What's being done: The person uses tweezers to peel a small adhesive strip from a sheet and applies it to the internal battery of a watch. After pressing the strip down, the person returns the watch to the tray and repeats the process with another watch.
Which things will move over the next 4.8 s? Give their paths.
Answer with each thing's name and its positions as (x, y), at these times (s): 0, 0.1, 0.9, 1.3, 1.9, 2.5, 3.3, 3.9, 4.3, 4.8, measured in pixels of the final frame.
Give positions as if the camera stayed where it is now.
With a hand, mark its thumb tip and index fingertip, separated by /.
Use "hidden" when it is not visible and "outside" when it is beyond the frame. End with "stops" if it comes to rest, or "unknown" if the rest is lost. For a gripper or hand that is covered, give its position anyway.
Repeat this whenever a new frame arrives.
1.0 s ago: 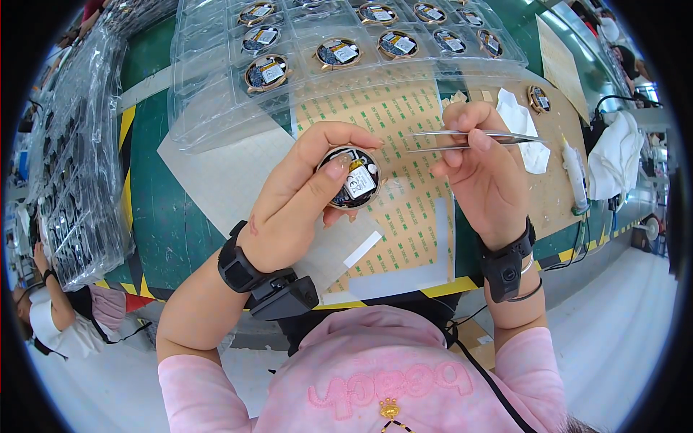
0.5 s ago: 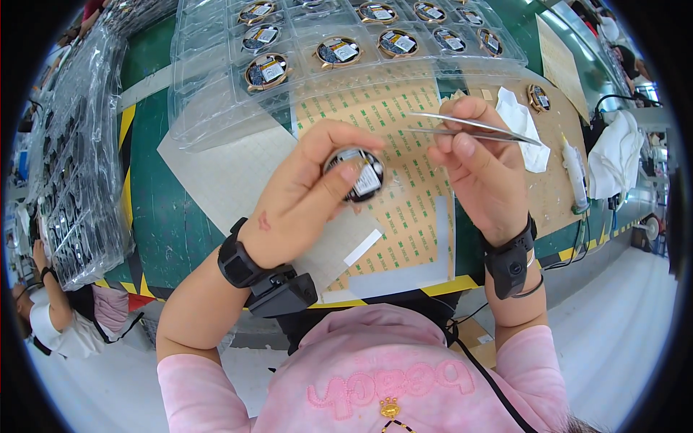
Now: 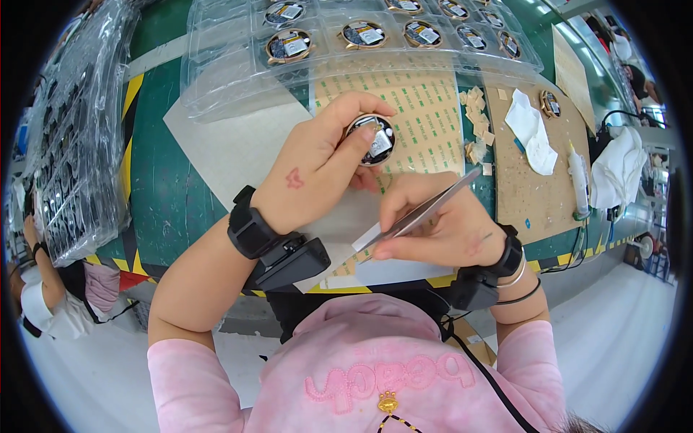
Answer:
round rose-gold watch case: (369, 140) (369, 137) (365, 130) (366, 130) (369, 142) (387, 169) (384, 180) stops
metal tweezers: (420, 214) (410, 217) (408, 215) (406, 214) (473, 161) (478, 163) (471, 171) (473, 174) stops
small gray adhesive strip: hidden hidden (342, 248) (341, 248) (385, 176) (393, 149) (385, 160) stops
left hand: (371, 128)/(386, 113) (372, 129)/(388, 113) (365, 123)/(380, 108) (366, 121)/(380, 107) (368, 133)/(382, 110) (389, 174)/(397, 141) (387, 183)/(397, 155) (386, 170)/(398, 159) stops
right hand: (382, 254)/(395, 230) (373, 256)/(388, 236) (366, 245)/(379, 235) (366, 246)/(377, 237) (445, 165)/(451, 167) (462, 158)/(465, 149) (445, 168)/(456, 159) (444, 172)/(458, 163) stops

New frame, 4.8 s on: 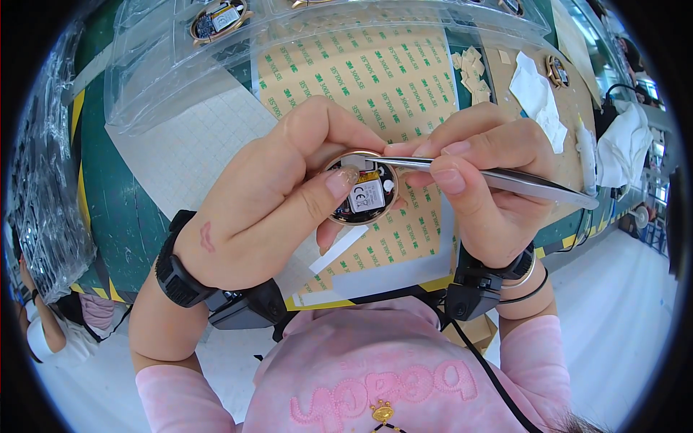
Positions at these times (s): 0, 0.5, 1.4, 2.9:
round rose-gold watch case: (358, 187) (356, 179) (354, 179) (350, 121)
metal tweezers: (484, 175) (475, 209) (471, 216) (516, 102)
left hand: (355, 177)/(373, 150) (352, 161)/(373, 140) (344, 149)/(373, 140) (349, 108)/(369, 83)
right hand: (440, 171)/(458, 157) (421, 202)/(450, 174) (399, 204)/(438, 182) (485, 74)/(475, 71)

